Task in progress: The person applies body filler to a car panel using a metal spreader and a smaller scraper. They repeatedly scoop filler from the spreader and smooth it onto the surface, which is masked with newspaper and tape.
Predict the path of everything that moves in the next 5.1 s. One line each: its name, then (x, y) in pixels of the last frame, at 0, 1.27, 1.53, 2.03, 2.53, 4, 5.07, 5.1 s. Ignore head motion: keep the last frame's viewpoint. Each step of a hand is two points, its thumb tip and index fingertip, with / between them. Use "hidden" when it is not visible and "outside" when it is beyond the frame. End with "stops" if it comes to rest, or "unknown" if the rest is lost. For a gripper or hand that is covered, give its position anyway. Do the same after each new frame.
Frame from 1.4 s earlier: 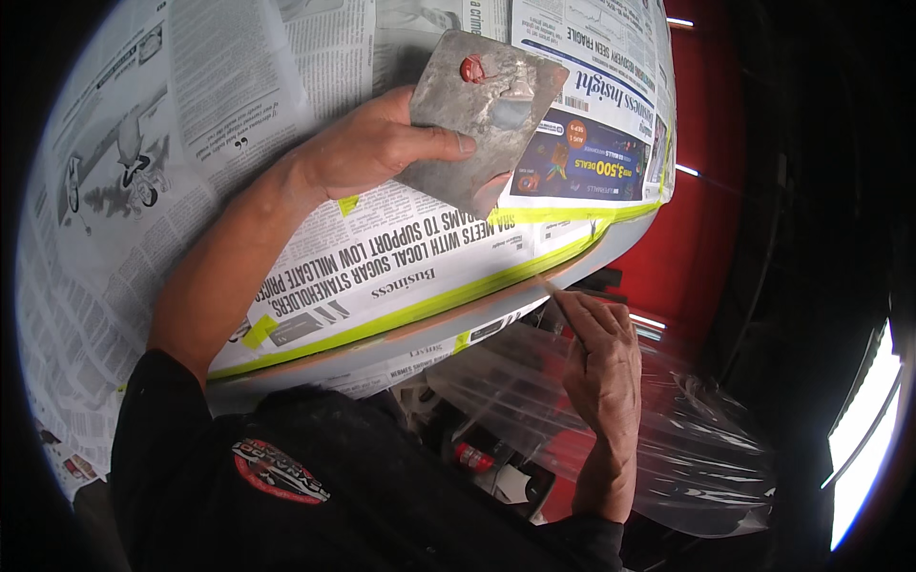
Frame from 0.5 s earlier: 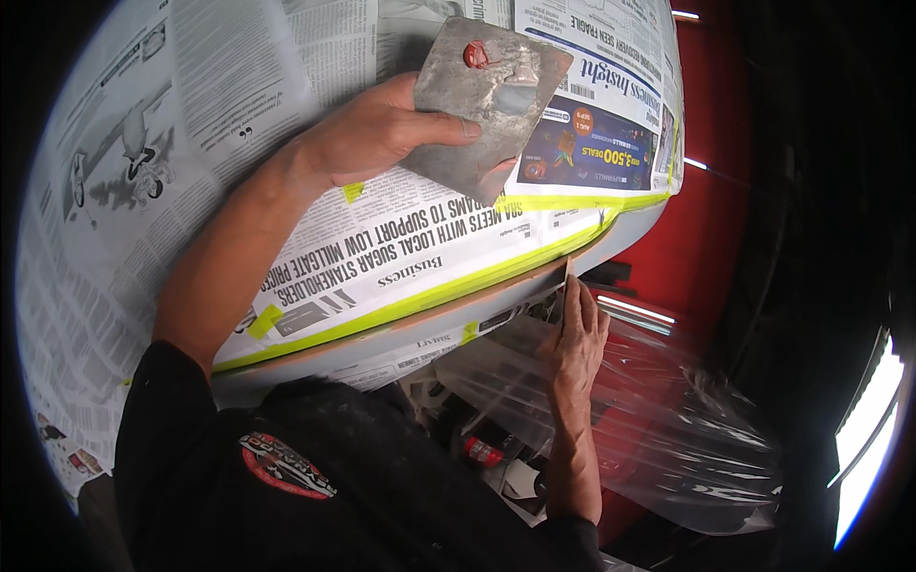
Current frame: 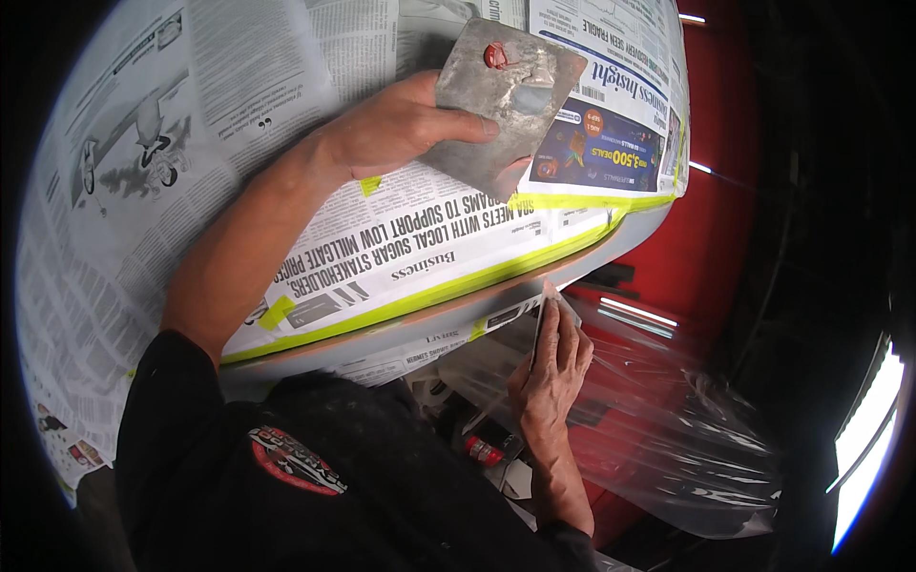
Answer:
smaller metal scraper: (552, 317) (572, 303) (599, 280) (529, 305) (556, 301) (595, 286) (488, 359) (494, 358)
left hand: (493, 133)/(518, 106) (497, 131)/(524, 106) (500, 133)/(527, 111) (502, 136)/(529, 112) (499, 135)/(527, 113) (503, 136)/(526, 114) (509, 137)/(533, 114) (509, 138)/(534, 115)
right hand: (531, 357)/(553, 302) (535, 348)/(546, 295) (616, 297)/(603, 255) (550, 324)/(535, 281) (561, 338)/(550, 285) (593, 311)/(607, 265) (478, 375)/(483, 337) (484, 376)/(491, 338)

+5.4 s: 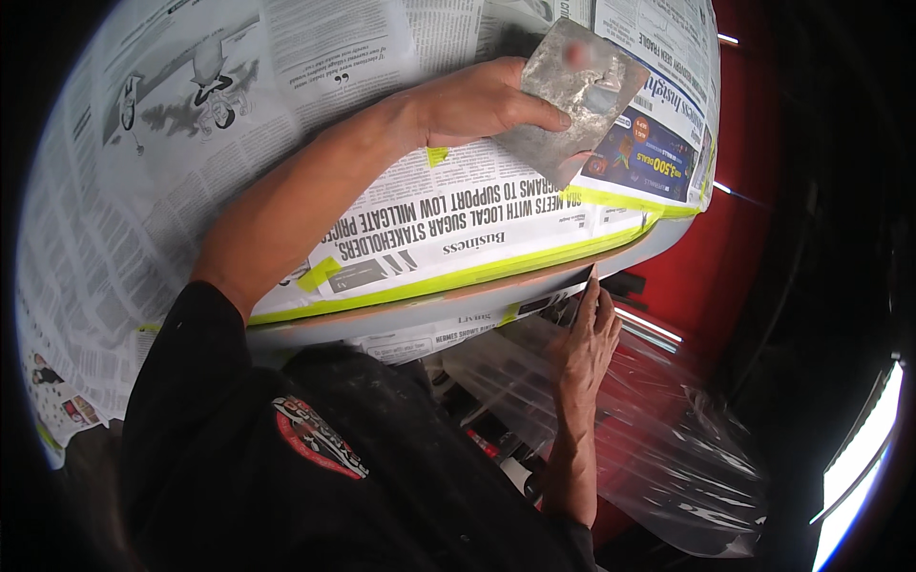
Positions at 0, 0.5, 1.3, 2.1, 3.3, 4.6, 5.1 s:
smaller metal scraper: (584, 299) (526, 328) (538, 313) (541, 318) (489, 342) (501, 335) (586, 336)
right hand: (574, 329)/(599, 277) (517, 359)/(540, 301) (510, 341)/(518, 299) (505, 353)/(525, 295) (455, 362)/(449, 307) (472, 377)/(480, 310) (578, 357)/(598, 317)

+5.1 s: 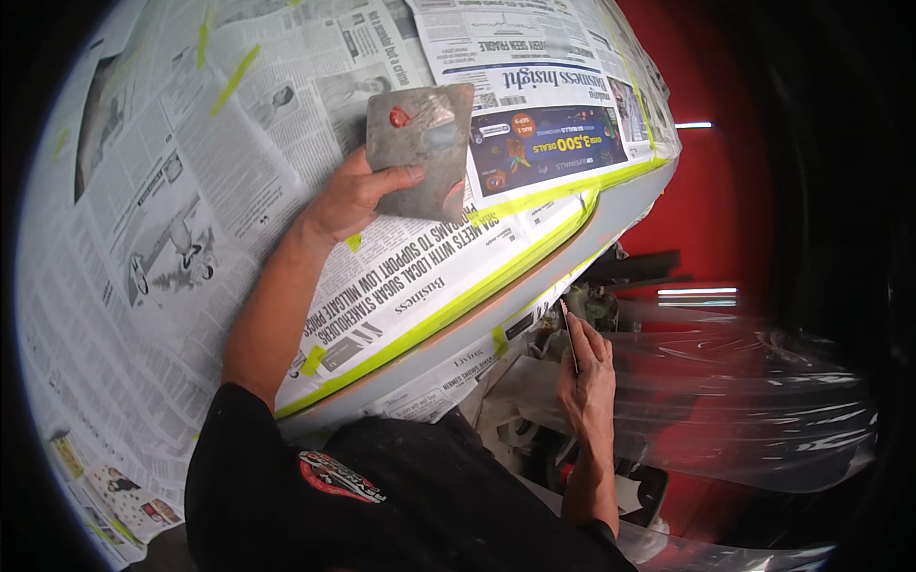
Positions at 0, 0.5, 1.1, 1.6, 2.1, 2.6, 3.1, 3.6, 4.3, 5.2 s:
metal spreader plate with red filler blob: (419, 150) (406, 152) (416, 154) (425, 148) (409, 156) (394, 212) (505, 362) (584, 342) (529, 354) (480, 356)
smaller metal scraper: (570, 336) (579, 333) (514, 428) (526, 408) (539, 388) (551, 367) (516, 400) (564, 394) (572, 391) (531, 375)
left hand: (418, 176)/(438, 142) (405, 179)/(420, 143) (415, 175)/(433, 144) (430, 185)/(444, 161) (401, 171)/(413, 137) (394, 238)/(401, 193) (509, 396)/(509, 358) (584, 365)/(586, 346) (542, 369)/(544, 334) (502, 379)/(483, 333)
right hand: (573, 358)/(572, 313) (578, 365)/(586, 322) (520, 440)/(511, 415) (490, 494)/(484, 480) (482, 474)/(479, 463) (548, 373)/(561, 358) (499, 419)/(513, 416) (537, 414)/(572, 389) (580, 393)/(585, 353) (566, 371)/(573, 316)

